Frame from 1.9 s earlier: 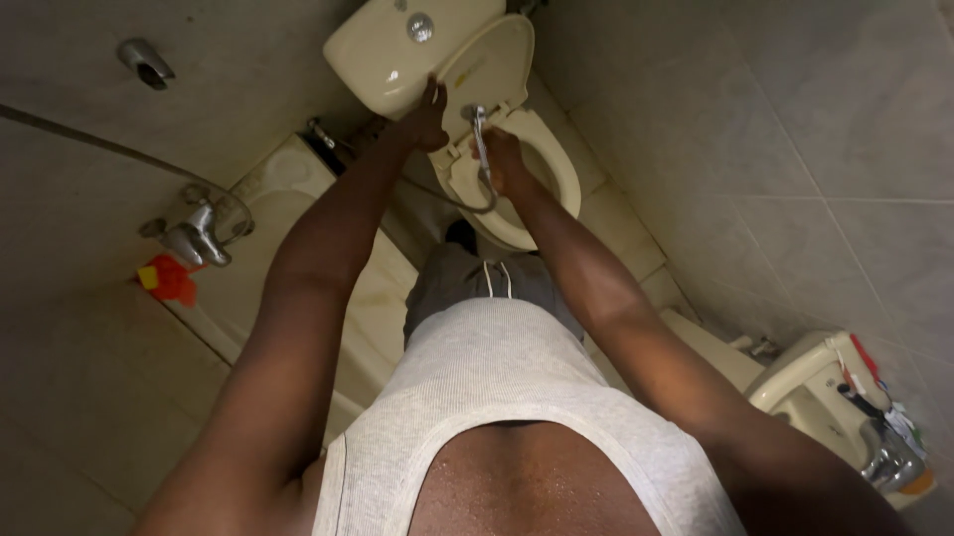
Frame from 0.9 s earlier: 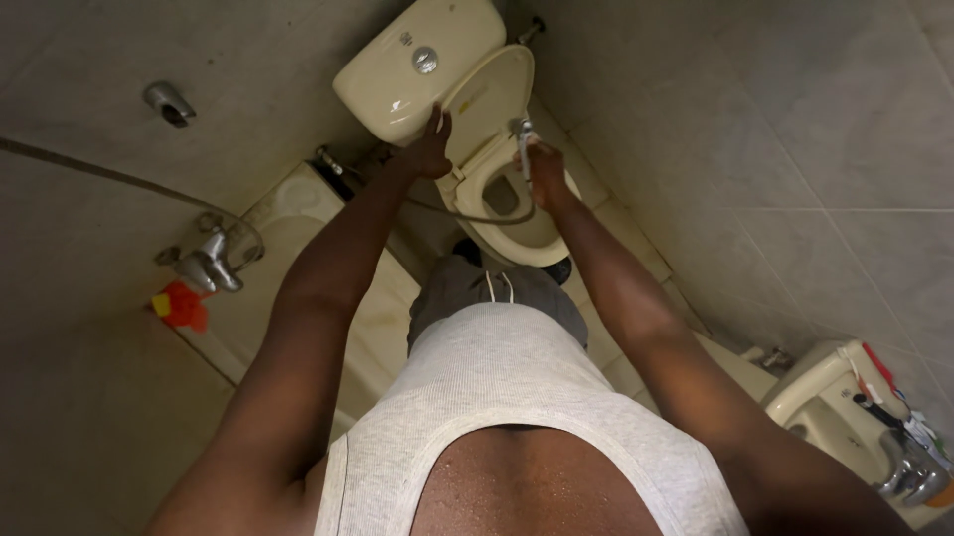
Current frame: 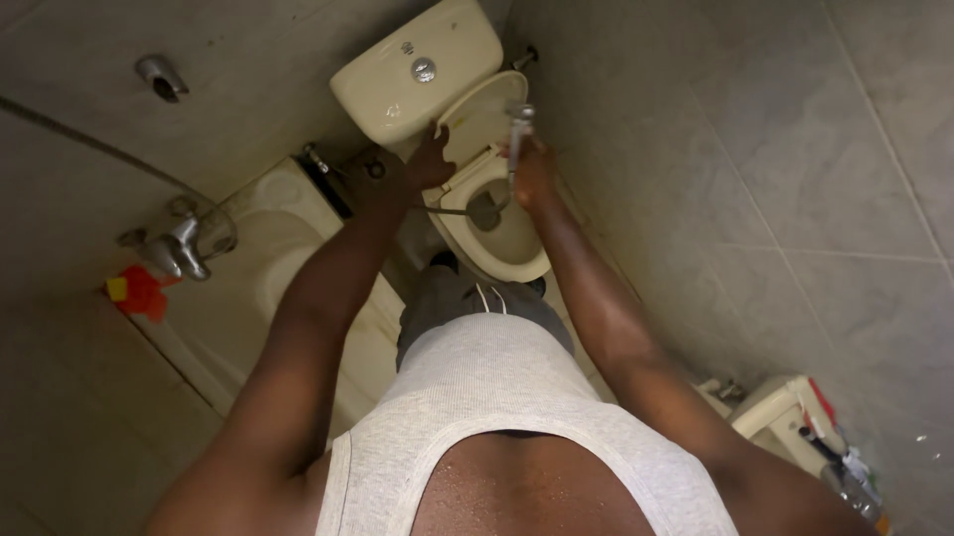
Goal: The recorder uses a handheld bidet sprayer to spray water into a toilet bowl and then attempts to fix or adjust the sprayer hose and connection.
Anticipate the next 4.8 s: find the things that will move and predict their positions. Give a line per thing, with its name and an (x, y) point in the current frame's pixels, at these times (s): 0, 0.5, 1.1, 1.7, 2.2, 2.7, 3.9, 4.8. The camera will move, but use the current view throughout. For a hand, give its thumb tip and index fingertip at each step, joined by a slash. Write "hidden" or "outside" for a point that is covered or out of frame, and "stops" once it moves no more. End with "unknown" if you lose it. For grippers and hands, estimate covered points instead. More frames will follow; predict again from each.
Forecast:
chrome bidet sprayer with hose: (517, 132) (562, 159) (577, 223) (558, 235) (520, 270) (546, 268) (614, 211) (555, 204)
cream toilet lid: (481, 116) (494, 143) (497, 200) (508, 203) (507, 203) (508, 205) (511, 216) (492, 225)
left hand: (452, 169)/(444, 123) (462, 162)/(455, 156) (483, 238)/(481, 239) (491, 244)/(503, 243) (473, 243)/(497, 249) (472, 236)/(499, 246) (481, 260)/(490, 265) (470, 273)/(479, 274)
right hand: (522, 132)/(503, 139) (574, 154)/(555, 159) (590, 218)/(570, 222) (569, 232)/(552, 237) (523, 270)/(516, 269) (547, 272)/(543, 263) (623, 201)/(608, 207) (561, 199)/(546, 207)

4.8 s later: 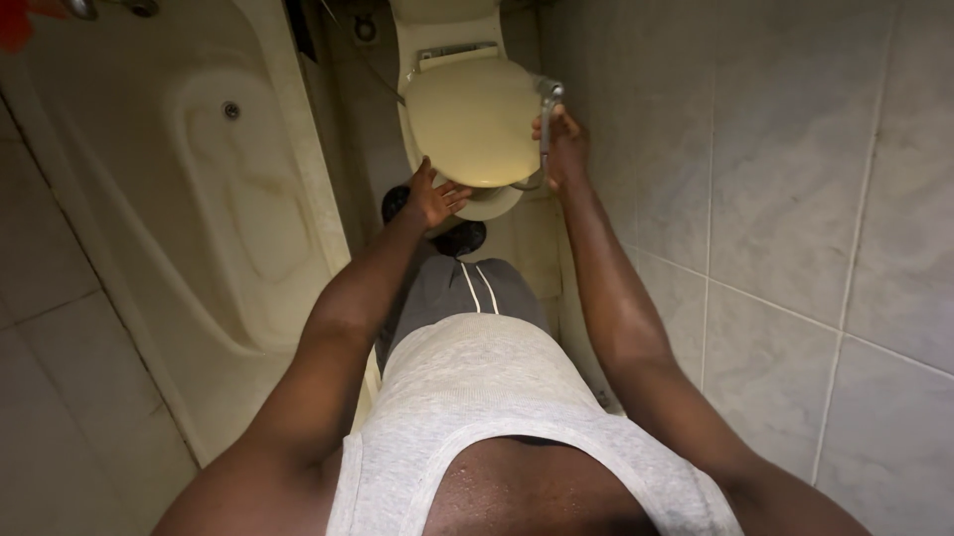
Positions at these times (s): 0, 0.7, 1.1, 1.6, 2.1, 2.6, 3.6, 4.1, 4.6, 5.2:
chrome bidet sprayer with hose: (549, 113) (554, 166) (575, 170) (500, 170) (489, 165) (526, 166) (583, 144) (560, 21) outside outside
cream toilet lid: (473, 121) (493, 111) (494, 111) (492, 105) (491, 101) (491, 100) (496, 110) (482, 80) (490, 39) outside
left hand: (426, 156)/(434, 170) (448, 129)/(459, 155) (448, 122)/(464, 156) (435, 119)/(465, 150) (424, 111)/(464, 146) (426, 111)/(462, 142) (452, 137)/(465, 144) (461, 92)/(462, 93) (459, 45)/(459, 51) outside
right hand: (558, 106)/(538, 116) (562, 159)/(546, 169) (587, 164)/(573, 162) (508, 168)/(497, 170) (488, 164)/(482, 167) (528, 166)/(516, 170) (596, 144)/(572, 145) (567, 29)/(550, 24) outside outside

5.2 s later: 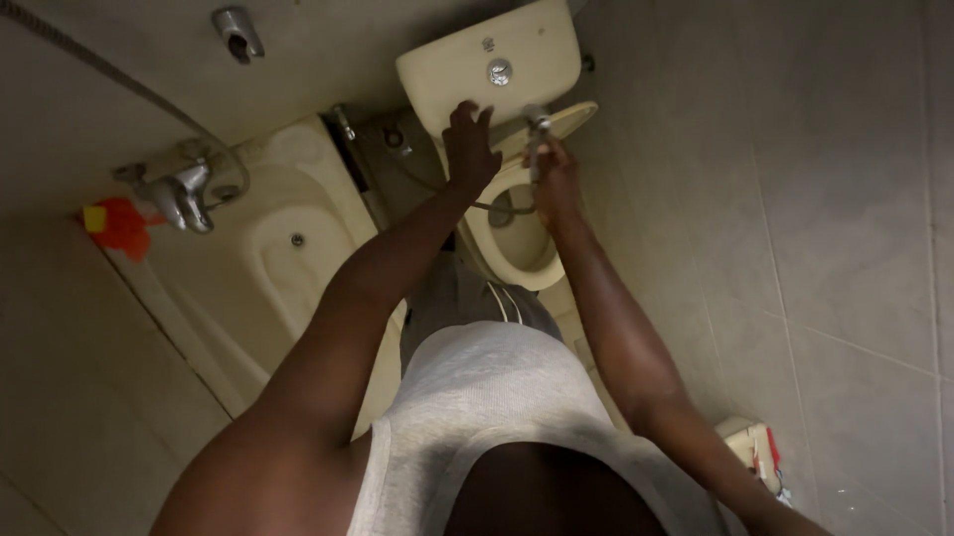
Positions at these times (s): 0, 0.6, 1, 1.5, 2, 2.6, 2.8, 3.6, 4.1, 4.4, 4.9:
chrome bidet sprayer with hose: (538, 140) (524, 134) (525, 126) (589, 139) (561, 182) (542, 219) (554, 235) (632, 192) (609, 190) (596, 199) (563, 202)
cream toilet lid: (526, 138) (550, 138) (552, 135) (541, 154) (535, 169) (555, 184) (560, 197) (545, 202) (537, 200) stops
left hand: (501, 153)/(488, 111) (515, 166)/(500, 153) (515, 169)/(507, 146) (526, 175)/(503, 163) (524, 202)/(505, 188) (514, 202)/(515, 202) (514, 222)/(513, 220) (516, 227)/(516, 226) (515, 223)/(514, 224) (523, 235)/(514, 237) (520, 232)/(519, 232)
right hand: (540, 145)/(527, 141) (525, 134)/(515, 132) (529, 129)/(521, 121) (584, 145)/(572, 138) (564, 190)/(554, 181) (545, 224)/(536, 211) (556, 241)/(545, 225) (640, 192)/(627, 185) (613, 193)/(605, 186) (592, 203)/(582, 202) (562, 213)/(552, 212)

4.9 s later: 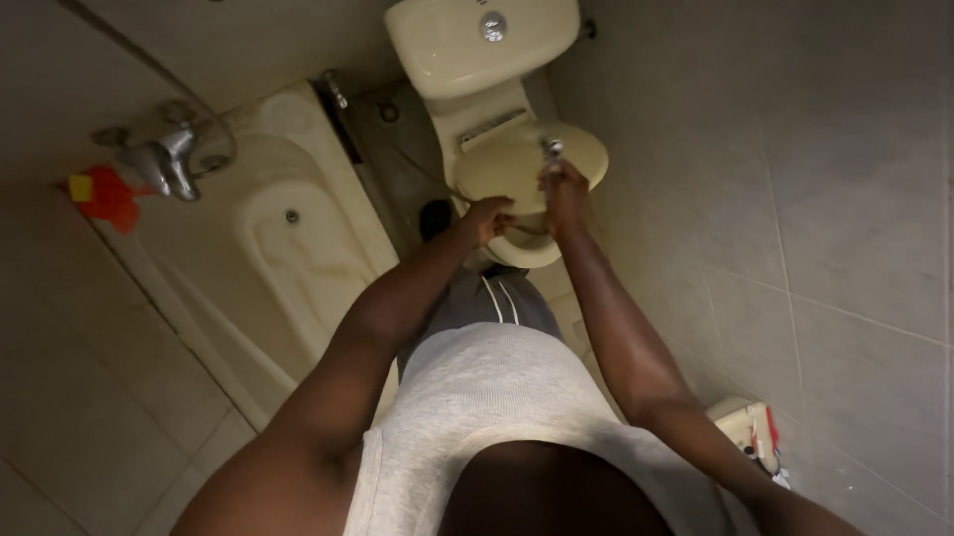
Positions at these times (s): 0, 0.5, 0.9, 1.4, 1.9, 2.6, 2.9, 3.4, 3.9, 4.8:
chrome bidet sprayer with hose: (553, 159) (459, 157) (401, 147) (398, 137) (442, 149) (654, 104) (671, 93) (664, 103) (638, 146) (596, 221)
cream toilet lid: (529, 167) (537, 158) (524, 134) (519, 121) (531, 126) (549, 140) (544, 160) (552, 166) (542, 167) (547, 175)
left hand: (512, 199)/(511, 200) (489, 167)/(498, 175) (457, 158)/(470, 161) (462, 142)/(468, 143) (469, 145)/(477, 146) (527, 155)/(525, 158) (523, 187)/(521, 182) (543, 195)/(502, 197) (533, 194)/(514, 197) (520, 215)/(524, 220)
right hand: (552, 171)/(542, 170) (466, 175)/(458, 145) (410, 161)/(404, 137) (408, 147)/(402, 126) (455, 160)/(444, 132) (662, 109)/(652, 98) (681, 99)/(665, 88) (678, 107)/(658, 99) (644, 144)/(633, 143) (595, 226)/(587, 217)

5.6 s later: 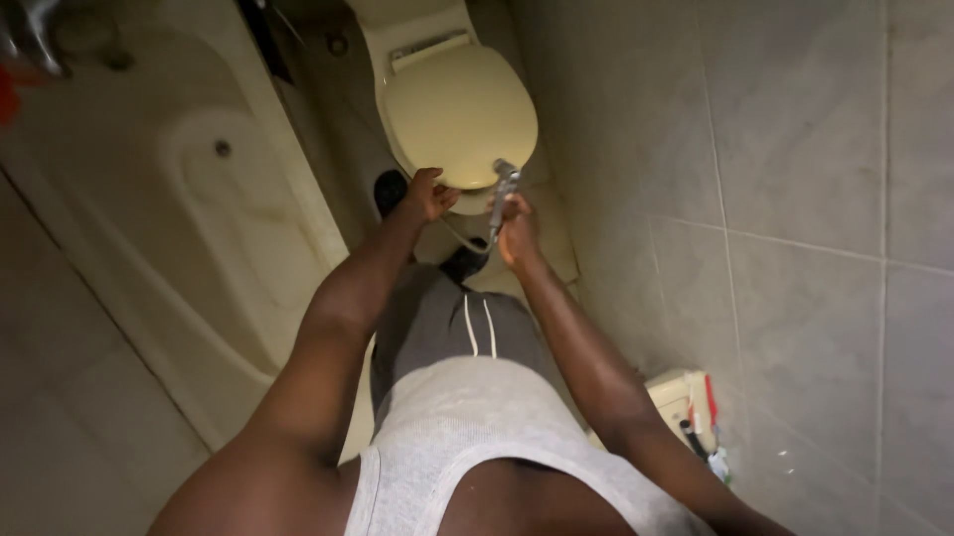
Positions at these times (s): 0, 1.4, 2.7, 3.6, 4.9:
chrome bidet sprayer with hose: (504, 192) (412, 149) (414, 65) (472, 127) (519, 211)
left hand: (438, 166)/(445, 171) (408, 146)/(418, 154) (360, 73)/(384, 83) (418, 138)/(433, 147) (458, 181)/(486, 177)
right hand: (512, 193)/(503, 189) (416, 156)/(418, 145) (415, 64)/(414, 56) (479, 129)/(469, 132) (529, 209)/(515, 207)

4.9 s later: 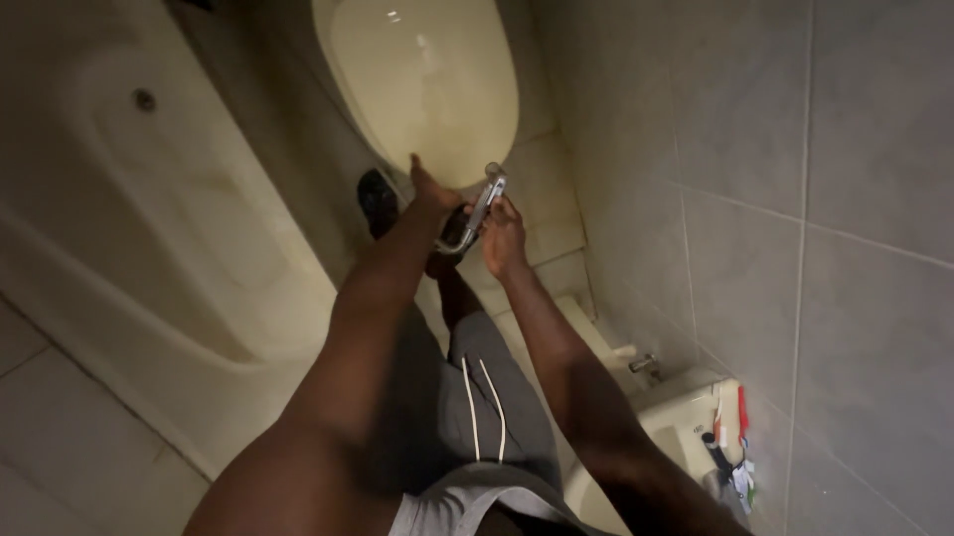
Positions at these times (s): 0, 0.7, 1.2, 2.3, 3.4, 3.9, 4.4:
chrome bidet sprayer with hose: (487, 198) (512, 198) (526, 196) (506, 79) (523, 4) outside outside
cream toilet lid: (425, 82) (425, 70) (430, 56) outside outside outside outside
cream toilet seat: hidden hidden hidden (451, 10) outside outside outside
left hand: (414, 152)/(453, 144) (417, 147)/(444, 138) (437, 165)/(436, 164) (422, 2)/(426, 7) outside outside outside
right hand: (500, 197)/(484, 192) (528, 197)/(510, 189) (544, 194)/(525, 186) (519, 78)/(492, 77) outside/(499, 3) outside outside

